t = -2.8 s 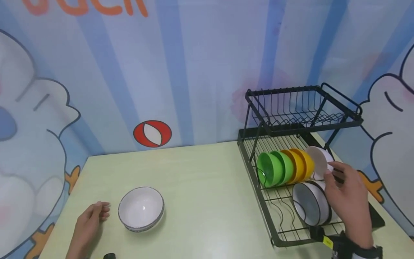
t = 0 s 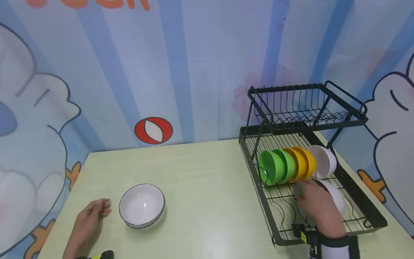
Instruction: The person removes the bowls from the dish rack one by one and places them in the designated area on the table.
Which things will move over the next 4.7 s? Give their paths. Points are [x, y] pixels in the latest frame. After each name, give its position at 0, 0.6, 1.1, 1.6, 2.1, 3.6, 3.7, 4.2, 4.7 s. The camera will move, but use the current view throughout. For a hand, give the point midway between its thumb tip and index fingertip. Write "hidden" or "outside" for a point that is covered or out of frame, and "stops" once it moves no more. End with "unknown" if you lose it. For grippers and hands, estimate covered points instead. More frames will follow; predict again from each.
white bowl with dark rim: [299, 196] [297, 193] [297, 193] [298, 189] [285, 193] [284, 177] [284, 177] [271, 176] [258, 174]
right hand: [289, 184] [288, 184] [285, 187] [287, 182] [283, 177] [291, 158] [292, 158] [281, 158] [268, 159]

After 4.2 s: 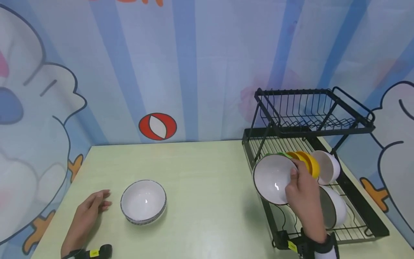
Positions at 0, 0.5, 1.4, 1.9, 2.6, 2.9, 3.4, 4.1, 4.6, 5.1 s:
white bowl with dark rim: [275, 179] [261, 177] [230, 181] [220, 184] [209, 187] [206, 190] [201, 194] stops
right hand: [285, 161] [272, 162] [241, 167] [232, 169] [221, 175] [217, 178] [213, 183] [210, 186] stops

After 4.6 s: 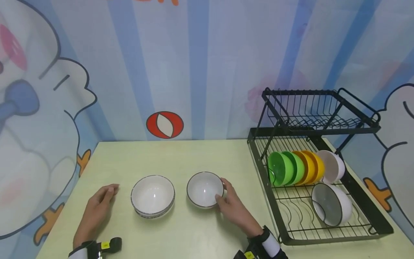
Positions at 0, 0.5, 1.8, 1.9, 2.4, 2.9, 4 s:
right hand: [217, 182] [217, 181] [268, 158] [275, 157] [309, 156] [335, 165] [341, 174]

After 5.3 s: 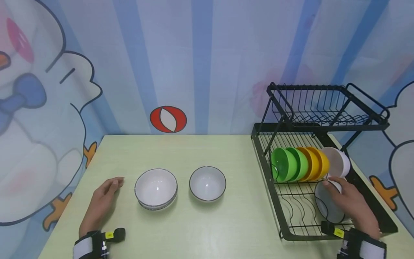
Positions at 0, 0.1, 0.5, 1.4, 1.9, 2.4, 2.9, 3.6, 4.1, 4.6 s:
white bowl with dark rim: [332, 201] [332, 201] [332, 201] [332, 202] [342, 187] [336, 175] [315, 171] [282, 170] [261, 171] [239, 172]
right hand: [320, 173] [319, 174] [319, 176] [320, 181] [334, 173] [337, 160] [319, 154] [288, 156] [267, 160] [247, 164]

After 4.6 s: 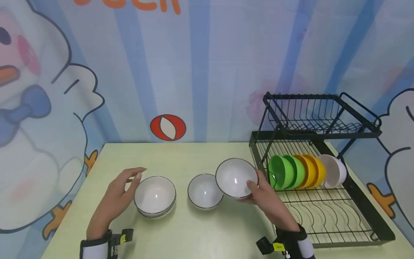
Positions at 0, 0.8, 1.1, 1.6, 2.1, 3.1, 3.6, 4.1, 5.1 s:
white bowl with dark rim: [237, 178] [212, 186] [207, 186] stops
left hand: [148, 169] [138, 168] [137, 168] [134, 168] [133, 168] [137, 168] stops
right hand: [245, 170] [222, 176] [218, 176] [217, 177] [217, 176] [226, 171] [239, 165] [256, 160] [275, 157]

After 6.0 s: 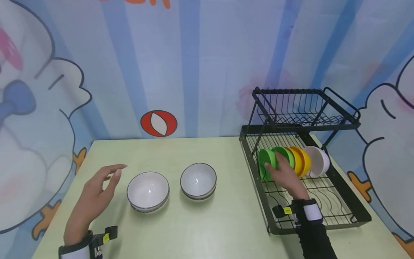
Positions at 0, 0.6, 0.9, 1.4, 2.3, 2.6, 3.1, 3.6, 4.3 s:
green plastic bowl: [268, 164] [267, 164] [271, 161] [273, 158] [262, 156] [263, 161] [261, 162] [252, 175] [242, 181]
right hand: [266, 155] [264, 156] [267, 155] [271, 153] [265, 146] [271, 146] [267, 152] [258, 158] [249, 165]

